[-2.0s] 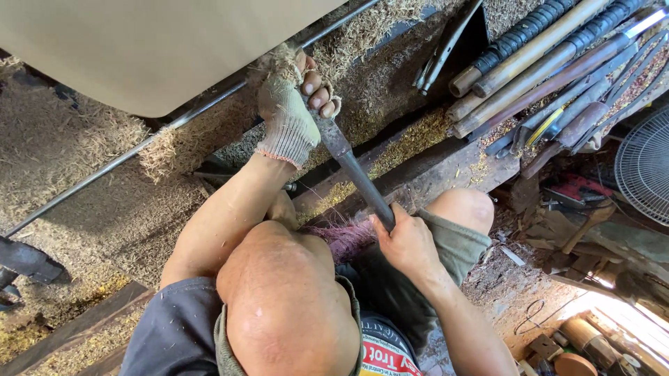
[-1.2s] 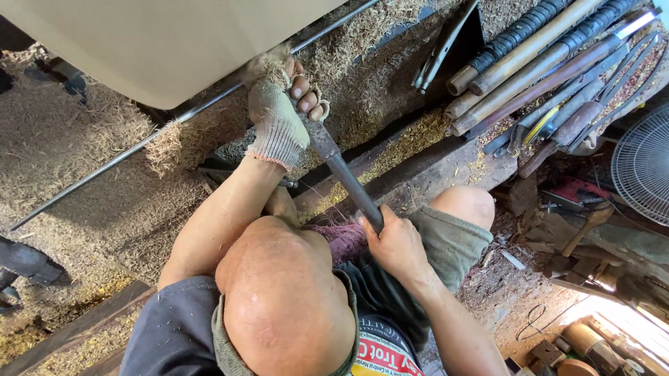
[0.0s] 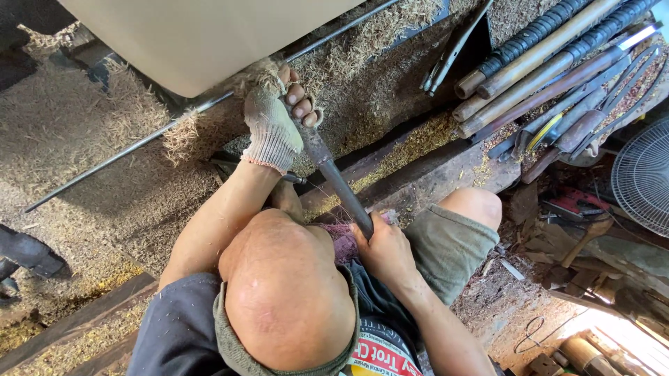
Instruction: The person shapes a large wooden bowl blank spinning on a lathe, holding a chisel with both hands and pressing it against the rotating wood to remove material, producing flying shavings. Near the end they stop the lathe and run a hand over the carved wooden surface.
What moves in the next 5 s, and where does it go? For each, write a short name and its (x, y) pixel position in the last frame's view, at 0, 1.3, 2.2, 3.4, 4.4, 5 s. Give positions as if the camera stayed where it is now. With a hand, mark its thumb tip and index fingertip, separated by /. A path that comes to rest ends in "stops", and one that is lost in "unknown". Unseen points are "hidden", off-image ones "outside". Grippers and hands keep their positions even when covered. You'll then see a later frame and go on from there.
flat steel chisel with dark handle: (324, 162) (303, 167) (292, 174) (285, 175) (390, 131) (384, 129)
left hand: (285, 68)/(291, 80) (262, 73)/(272, 85) (254, 80)/(260, 92) (217, 100)/(229, 110) (356, 32)/(368, 44) (352, 31)/(362, 41)
right hand: (353, 226)/(363, 223) (331, 234)/(346, 230) (324, 240)/(338, 239) (338, 240)/(350, 230) (410, 193)/(428, 202) (405, 194)/(421, 202)

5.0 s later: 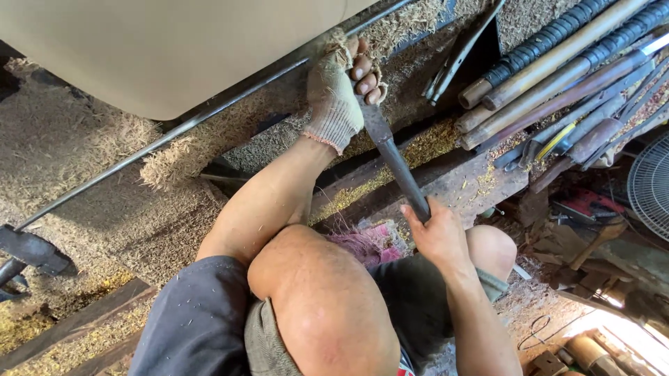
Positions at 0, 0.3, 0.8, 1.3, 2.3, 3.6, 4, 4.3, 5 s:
flat steel chisel with dark handle: (384, 141) (380, 143) (377, 145) (372, 147) (363, 152) (348, 160) (346, 161) (343, 162) (339, 164)
left hand: (351, 38)/(362, 49) (346, 38)/(357, 51) (343, 41)/(354, 52) (336, 42)/(346, 53) (322, 52)/(333, 62) (303, 64)/(318, 69) (295, 68)/(316, 69) (292, 69)/(314, 69) (287, 73)/(308, 75)
right hand: (404, 207)/(420, 215) (400, 209)/(416, 216) (397, 209)/(413, 215) (393, 211)/(411, 217) (386, 216)/(402, 221) (375, 223)/(390, 227) (372, 224)/(388, 228) (369, 225)/(384, 228) (364, 228)/(380, 232)

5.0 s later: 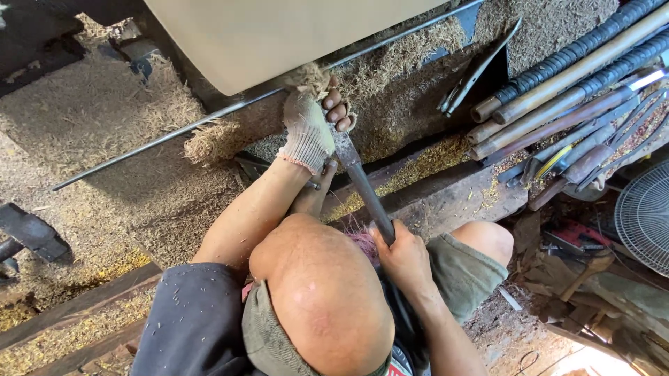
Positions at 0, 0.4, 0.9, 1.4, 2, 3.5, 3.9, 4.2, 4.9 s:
flat steel chisel with dark handle: (353, 167) (350, 168) (347, 170) (344, 170) (332, 173) (414, 175) (412, 170) (412, 165) (412, 164)
left hand: (311, 79)/(331, 82) (316, 80)/(331, 82) (314, 80)/(328, 83) (310, 81)/(323, 85) (297, 84)/(309, 89) (407, 82)/(413, 91) (395, 81)/(403, 89) (396, 77)/(405, 83) (391, 74)/(401, 81)
right hand: (373, 230)/(387, 236) (369, 232)/(384, 238) (367, 233)/(382, 241) (363, 235)/(378, 241) (354, 240)/(367, 242) (429, 244)/(429, 247) (433, 232)/(433, 234) (435, 227)/(436, 233) (436, 226)/(440, 232)

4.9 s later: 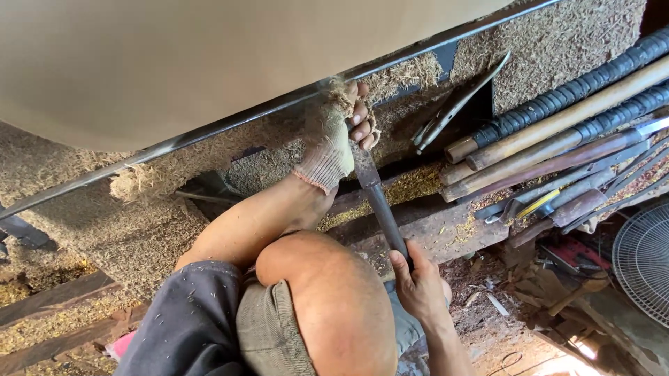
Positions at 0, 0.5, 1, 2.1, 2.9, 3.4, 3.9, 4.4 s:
flat steel chisel with dark handle: (371, 185) (371, 184) (367, 185) (380, 181) (369, 186) (359, 187) (392, 175) (383, 176)
left hand: (352, 85)/(366, 93) (352, 81)/(366, 93) (345, 83)/(361, 92) (363, 78)/(374, 88) (348, 84)/(359, 92) (338, 89)/(349, 95) (377, 72)/(387, 81) (367, 76)/(377, 81)
right hand: (392, 252)/(398, 256) (390, 252)/(395, 257) (387, 253)/(394, 258) (402, 250)/(409, 253) (389, 253)/(396, 256) (381, 256)/(385, 256) (411, 245)/(416, 248) (402, 245)/(408, 249)

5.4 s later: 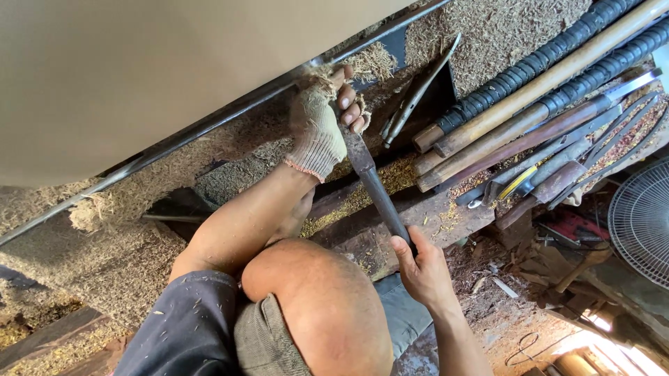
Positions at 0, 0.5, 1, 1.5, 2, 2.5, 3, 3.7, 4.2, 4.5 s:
flat steel chisel with dark handle: (367, 171) (375, 167) (381, 162) (390, 160) (398, 158) (410, 151) (419, 148) (422, 148) (428, 148) (431, 145)
left hand: (341, 72)/(350, 73) (346, 66)/(357, 69) (353, 59)/(365, 62) (359, 56)/(372, 58) (367, 52)/(381, 56) (380, 43)/(392, 48) (385, 38)/(400, 41) (387, 47)/(392, 61) (399, 40)/(414, 40) (402, 35)/(416, 37)
right hand: (395, 240)/(403, 244) (401, 236)/(411, 240) (410, 230)/(417, 233) (416, 226)/(426, 234) (425, 224)/(432, 231) (437, 217)/(444, 225) (446, 214)/(451, 223) (450, 215)/(454, 224) (453, 214)/(456, 222) (456, 211)/(462, 222)

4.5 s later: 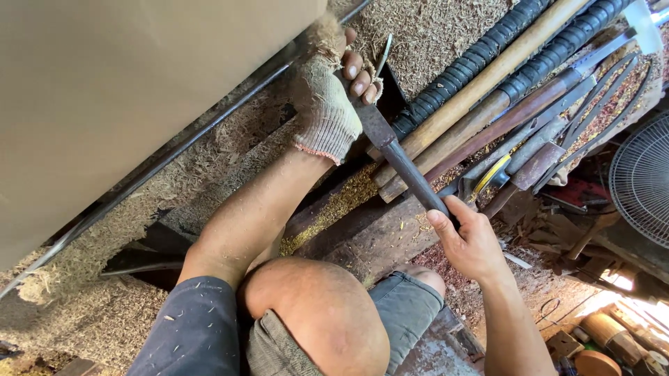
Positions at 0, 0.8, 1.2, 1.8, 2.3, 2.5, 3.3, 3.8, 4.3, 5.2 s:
flat steel chisel with dark handle: (390, 147) (393, 142) (381, 148) (372, 158) (366, 161) (366, 164) (346, 174) (337, 179) (331, 185) (314, 200)
left hand: (335, 36)/(352, 35) (333, 29)/(351, 29) (325, 38)/(342, 40) (316, 50)/(333, 50) (310, 55)/(325, 59) (306, 60)/(321, 63) (288, 75)/(303, 78) (275, 79)/(292, 84) (269, 87)/(284, 90) (244, 122)/(263, 122)
right hand: (429, 212)/(440, 220) (432, 207)/(439, 214) (420, 212)/(433, 222) (410, 222)/(423, 227) (405, 225)/(416, 229) (405, 228)/(417, 229) (387, 238)/(399, 241) (380, 241)/(394, 245) (373, 246)/(386, 247) (364, 256)/(376, 246)

